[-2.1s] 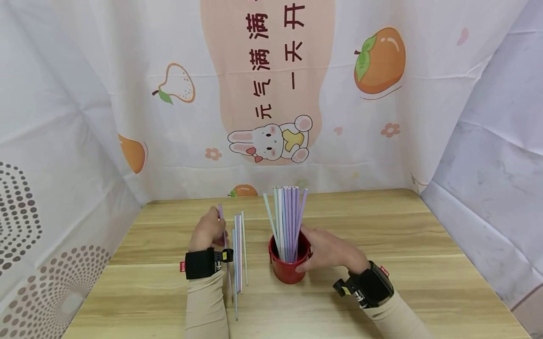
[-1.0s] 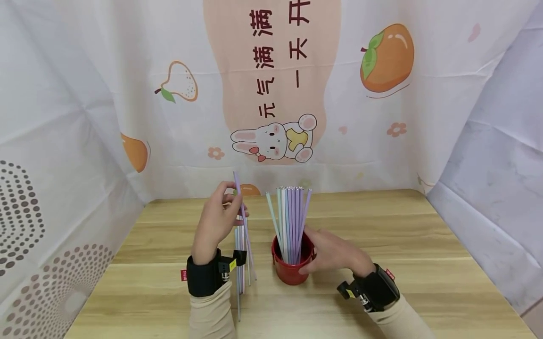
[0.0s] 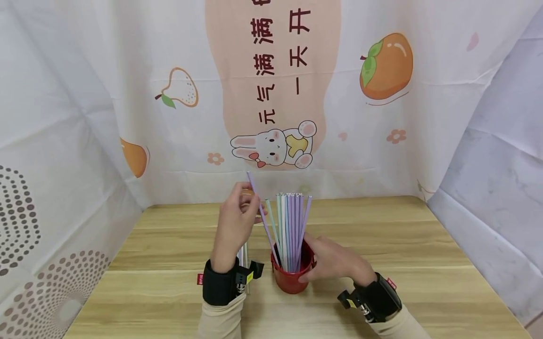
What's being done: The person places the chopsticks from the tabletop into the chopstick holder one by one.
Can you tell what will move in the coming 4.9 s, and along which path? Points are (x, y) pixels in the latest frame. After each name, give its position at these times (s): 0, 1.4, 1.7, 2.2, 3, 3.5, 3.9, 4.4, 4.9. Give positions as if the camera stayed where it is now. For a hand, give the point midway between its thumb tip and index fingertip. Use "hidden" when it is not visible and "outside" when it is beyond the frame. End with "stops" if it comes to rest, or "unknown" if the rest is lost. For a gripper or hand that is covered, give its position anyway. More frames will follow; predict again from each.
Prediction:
purple straw-like chopstick: (265, 219) (276, 232) stops
blue straw-like chopstick: (237, 282) (237, 282) (237, 282) (237, 282) (233, 272) (228, 265) (225, 254) (230, 239) (246, 213)
left hand: (262, 194) (255, 224) (236, 237) (235, 253) (235, 250) (230, 245) (229, 224) (236, 206) (247, 193)

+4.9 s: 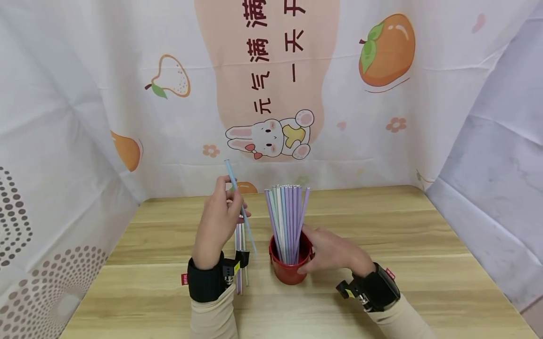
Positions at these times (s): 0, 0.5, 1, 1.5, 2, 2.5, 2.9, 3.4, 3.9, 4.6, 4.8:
blue straw-like chopstick: (242, 207) (259, 211) (271, 224) stops
pale green straw-like chopstick: (237, 250) (237, 250) (237, 250) (237, 250) (237, 250) (237, 250) (237, 250) (236, 251) (233, 249) (236, 240) (239, 238)
left hand: (242, 187) (257, 186) (277, 216) (277, 222) (279, 219) (245, 228) (239, 239) (238, 244) (235, 244) (244, 232) (245, 228)

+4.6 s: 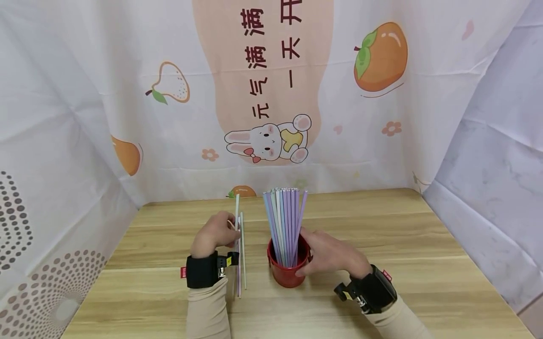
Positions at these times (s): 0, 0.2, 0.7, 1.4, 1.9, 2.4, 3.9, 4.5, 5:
pale green straw-like chopstick: (235, 243) (237, 241) (243, 234) (258, 215) (259, 212) (277, 220) (283, 229) (280, 229) hidden
left hand: (242, 235) (244, 231) (252, 227) (264, 209) (264, 206) (284, 220) (290, 232) (250, 238) (236, 250)

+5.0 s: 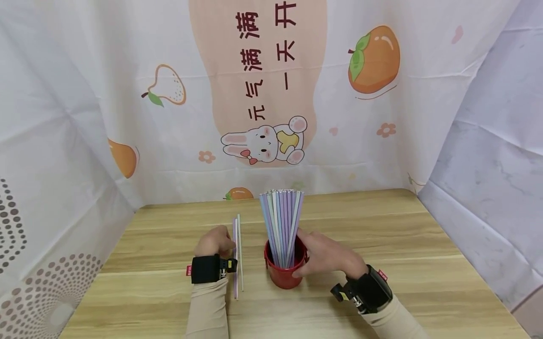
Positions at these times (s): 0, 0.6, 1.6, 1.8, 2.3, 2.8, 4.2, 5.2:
purple straw-like chopstick: (235, 258) (232, 257) (232, 239) (234, 236) (243, 224) (257, 224) (283, 222) (283, 229)
left hand: (233, 252) (235, 249) (238, 232) (241, 230) (249, 219) (264, 218) (290, 226) (281, 228)

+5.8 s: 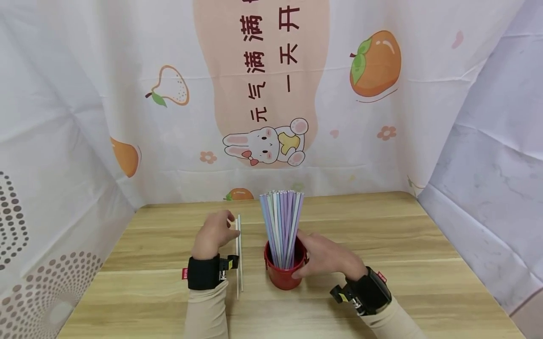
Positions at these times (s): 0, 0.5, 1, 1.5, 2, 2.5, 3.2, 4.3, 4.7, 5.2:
pale pink straw-like chopstick: (237, 258) (237, 258) (235, 258) (234, 258) (231, 253) (229, 247) (233, 220) (255, 201) (264, 195) (285, 209)
left hand: (240, 229) (236, 242) (238, 249) (237, 249) (235, 245) (233, 239) (240, 217) (263, 197) (275, 194) (293, 206)

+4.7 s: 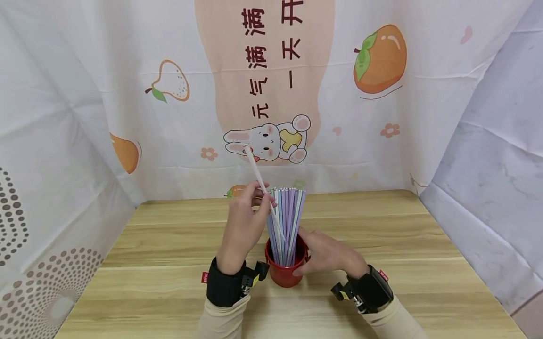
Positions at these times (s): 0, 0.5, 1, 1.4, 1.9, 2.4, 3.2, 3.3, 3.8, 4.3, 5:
pale pink straw-like chopstick: (266, 194) (286, 208) (285, 219) (283, 224) (282, 229) (283, 228) (287, 229) stops
left hand: (276, 193) (294, 204) (294, 215) (291, 227) (288, 239) (289, 238) (239, 225) (235, 227) (240, 242) stops

